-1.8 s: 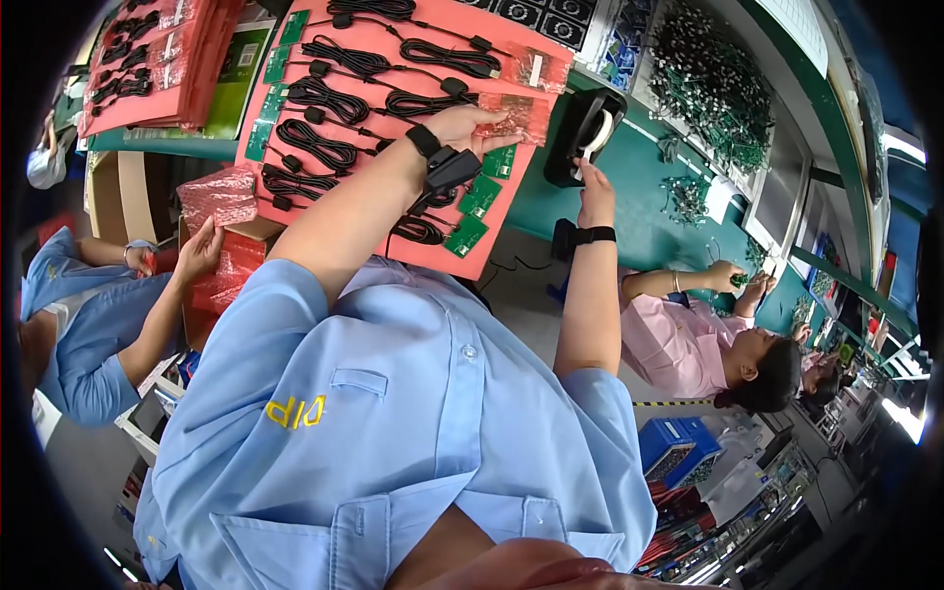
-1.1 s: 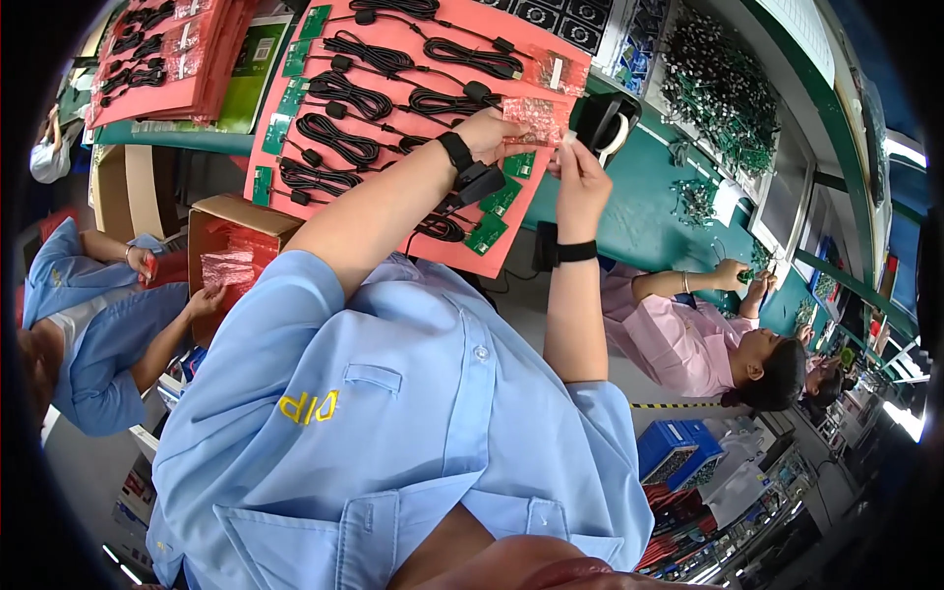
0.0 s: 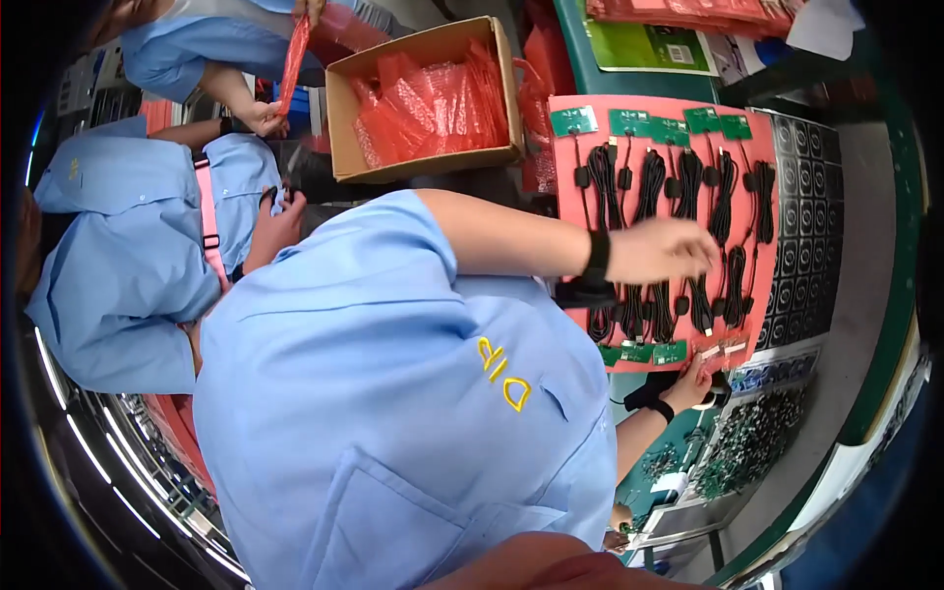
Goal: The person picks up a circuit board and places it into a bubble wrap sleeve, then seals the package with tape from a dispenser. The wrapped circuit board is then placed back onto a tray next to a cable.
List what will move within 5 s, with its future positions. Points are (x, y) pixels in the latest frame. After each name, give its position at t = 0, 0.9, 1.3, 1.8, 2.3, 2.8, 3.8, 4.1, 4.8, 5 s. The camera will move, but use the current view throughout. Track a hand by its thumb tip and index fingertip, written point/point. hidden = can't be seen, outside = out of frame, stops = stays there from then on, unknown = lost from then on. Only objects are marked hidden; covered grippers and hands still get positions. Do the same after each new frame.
circuit board in pink bubble wrap: (711, 355) (706, 316) stops
green circuit board with cable: (670, 353) (670, 353) (669, 316) (703, 333) (670, 335) (671, 334) (675, 331) (669, 328) (672, 327) (676, 332)
pink bubble wrap sleeve: hidden (479, 3) (736, 258) (653, 328) (648, 333) (650, 338) (666, 333) (667, 326) (671, 325) (674, 331)
strip of white tape: (710, 353) (705, 317) stops
left hand: (696, 262)/(700, 257) (486, 28)/(492, 23) (690, 261)/(695, 269) (666, 323)/(665, 332) (655, 321)/(659, 329) (672, 322)/(667, 335) (667, 323)/(665, 331) (673, 308)/(666, 331) (674, 318)/(673, 324) (676, 323)/(674, 327)
right hand: (702, 356)/(707, 361) (668, 319)/(686, 320) (661, 323)/(682, 330) (708, 331)/(716, 333) (676, 334)/(681, 335) (675, 341)/(687, 340) (680, 332)/(686, 323) (668, 346)/(677, 335) (673, 371)/(668, 364) (673, 371)/(669, 363)

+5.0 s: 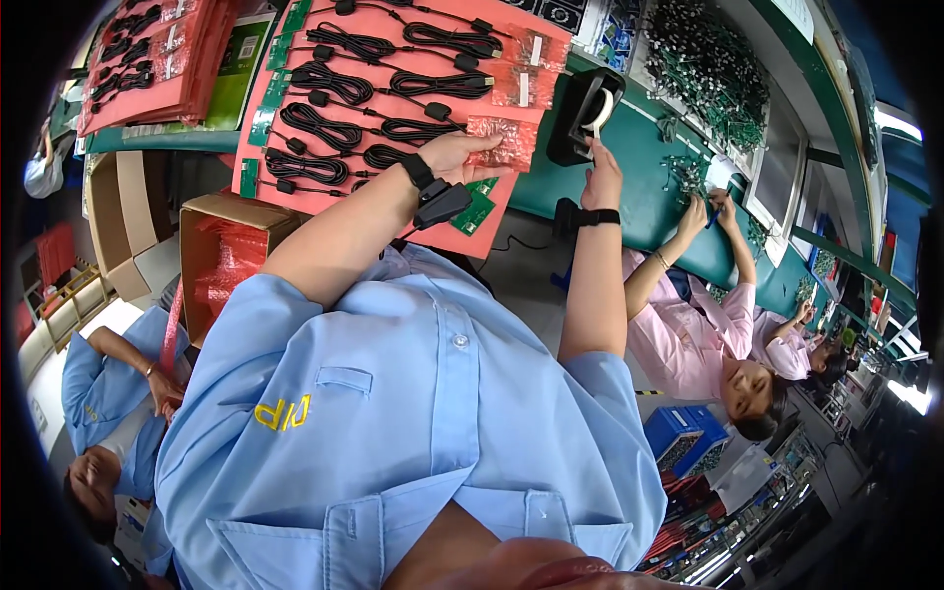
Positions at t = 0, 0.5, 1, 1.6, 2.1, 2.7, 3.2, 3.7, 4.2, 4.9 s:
green circuit board with cable: (500, 143) (495, 136) (504, 131) (562, 150) (489, 144) stops
green circuit board with cable: (482, 184) (482, 184) (482, 184) (482, 184) (482, 184) (482, 184) (493, 181) (468, 165) (484, 182) (484, 177)
pink bubble wrap sleeve: (500, 143) (495, 136) (504, 131) (562, 150) (489, 144) stops
pink bubble wrap sleeve: hidden hidden hidden hidden hidden (210, 303) (388, 166) (491, 205) (473, 219) (472, 202)
strip of white tape: hidden (569, 165) (497, 124) (548, 165) (498, 138) stops
left hand: (495, 137)/(506, 137) (492, 141)/(502, 136) (496, 127)/(504, 132) (549, 112)/(567, 128) (243, 265)/(238, 268) (221, 303)/(221, 310) (356, 196)/(372, 174) (478, 193)/(497, 195) (458, 186)/(475, 184) (474, 172)/(492, 176)
right hand: (590, 144)/(581, 143) (564, 175)/(564, 171) (508, 143)/(534, 127) (560, 166)/(569, 154) (585, 158)/(620, 138) (521, 172)/(526, 159) (499, 178)/(512, 160) (483, 138)/(486, 124) (489, 161)/(488, 152) (490, 207)/(486, 190)

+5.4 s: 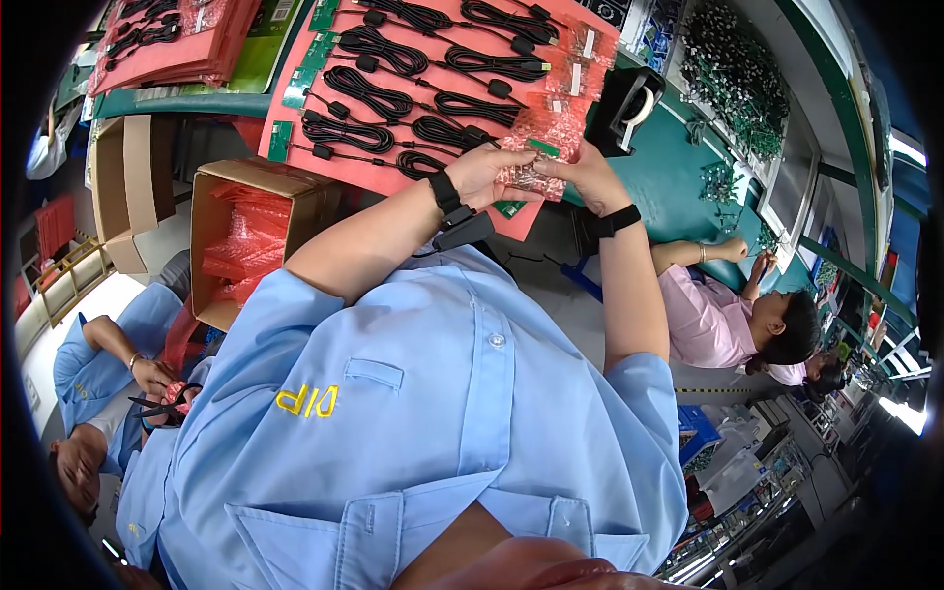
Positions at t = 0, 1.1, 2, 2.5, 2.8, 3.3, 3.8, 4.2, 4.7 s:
green circuit board with cable: (540, 156) (533, 147) (538, 144) (544, 153) (588, 167) (540, 139) stops
pink bubble wrap sleeve: (534, 168) (531, 147) (537, 144) (544, 153) (588, 167) (540, 139) stops
strip of white tape: hidden hidden (543, 147) (534, 152) (539, 157) (550, 168) stops
left hand: (527, 145)/(545, 156) (533, 137)/(544, 144) (534, 148)/(542, 150) (537, 123)/(547, 141) (560, 168)/(572, 188) (277, 229)/(280, 235) (306, 256)/(319, 259) (316, 239)/(322, 278) (301, 246)/(308, 268)
right hand: (543, 156)/(547, 146) (640, 130)/(626, 130) (541, 151)/(552, 142) (536, 171)/(553, 163) (588, 183)/(602, 176) (562, 200)/(587, 177) (561, 212)/(589, 181) (548, 208)/(578, 188) (525, 170)/(551, 154)

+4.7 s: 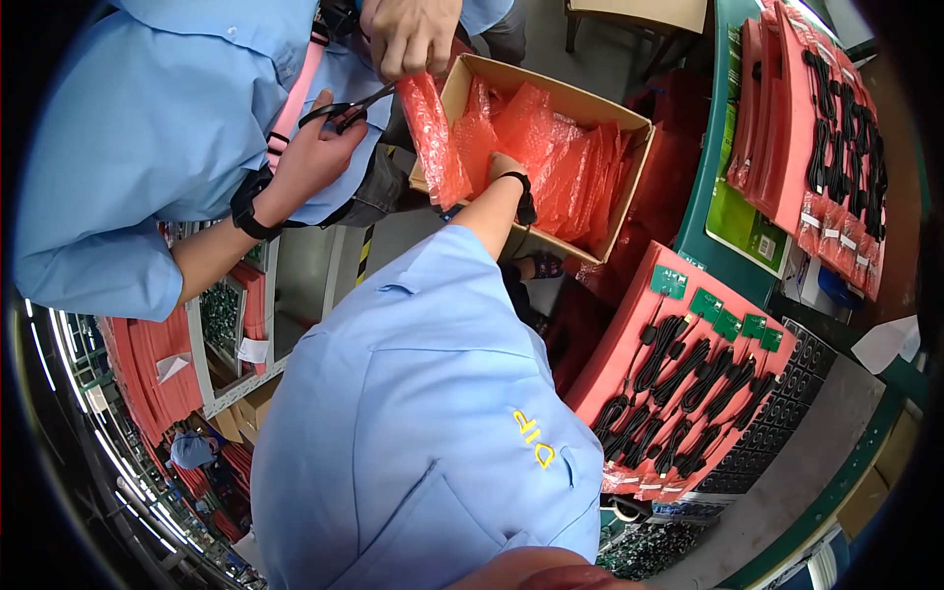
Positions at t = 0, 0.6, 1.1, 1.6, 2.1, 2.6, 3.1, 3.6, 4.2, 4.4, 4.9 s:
green circuit board with cable: (615, 487) (615, 487) (666, 469) (634, 460) (625, 454) (624, 459) stops
pink bubble wrap sleeve: (475, 145) (709, 319) (597, 443) (610, 453) (605, 445) (612, 450) (609, 455) (615, 456) stops
strip of white tape: hidden hidden hidden hidden hidden hidden hidden hidden hidden (618, 475) (600, 463)
left hand: (522, 162)/(491, 163) (705, 314)/(715, 293) (593, 436)/(590, 433) (612, 433)/(614, 441) (618, 434)/(609, 441) (619, 439)/(610, 447) (611, 439)/(606, 444) (618, 437)/(610, 442) stops
right hand: (613, 433)/(621, 444) (611, 468)/(611, 469) (660, 456)/(662, 451) (625, 449)/(631, 446) (612, 467)/(628, 470) (600, 442)/(603, 445) (607, 452)/(622, 448) (602, 461)/(617, 453) (620, 478)/(616, 471) (622, 472)/(620, 465) (597, 464)/(594, 461)

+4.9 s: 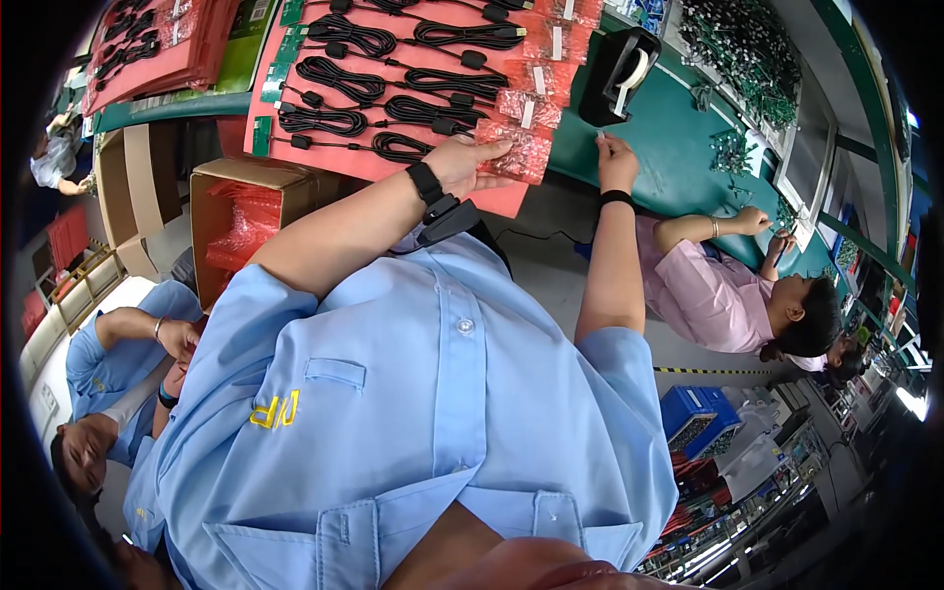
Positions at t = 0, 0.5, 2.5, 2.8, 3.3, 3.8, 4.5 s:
green circuit board with cable: (513, 152) (504, 147) (539, 208) hidden hidden hidden hidden
pink bubble wrap sleeve: (513, 152) (504, 147) (539, 208) hidden hidden hidden hidden
pink bubble wrap sleeve: hidden hidden hidden hidden (248, 266) (253, 268) (223, 263)
strip of white tape: (602, 136) (511, 139) (540, 209) hidden hidden hidden hidden
left hand: (506, 146)/(514, 146) (500, 152)/(506, 145) (276, 237)/(274, 234) (286, 267)/(287, 276) (267, 260)/(268, 259) (269, 263)/(269, 264) (245, 270)/(240, 275)
right hand: (609, 137)/(608, 139) (514, 150)/(538, 129) (544, 180)/(535, 150) (468, 172)/(460, 148) (397, 171)/(384, 153) (415, 176)/(398, 162) (405, 181)/(387, 171)

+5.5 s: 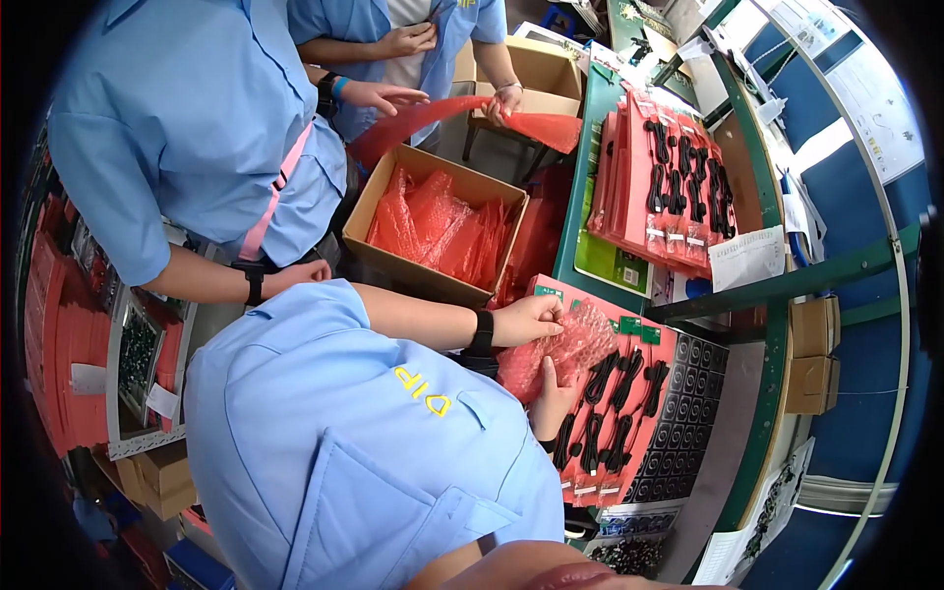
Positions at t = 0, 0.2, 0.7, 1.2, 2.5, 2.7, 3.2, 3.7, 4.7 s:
pink bubble wrap sleeve: (558, 350) (557, 351) (563, 364) (559, 365) (556, 358) (554, 327) (561, 276) (546, 260) (518, 286)
left hand: (559, 331)/(561, 322) (557, 332)/(558, 324) (565, 350)/(565, 344) (562, 355)/(559, 349) (561, 354)/(562, 357) (561, 323)/(566, 326) (560, 269)/(565, 271) (548, 247)/(555, 248) (515, 281)/(518, 283)
right hand: (547, 360)/(556, 351) (554, 364)/(560, 356) (562, 373)/(564, 367) (564, 374)/(567, 368) (568, 369)/(568, 361) (558, 351)/(567, 344) (580, 320)/(608, 308) (601, 405)/(618, 392) (558, 314)/(562, 315)

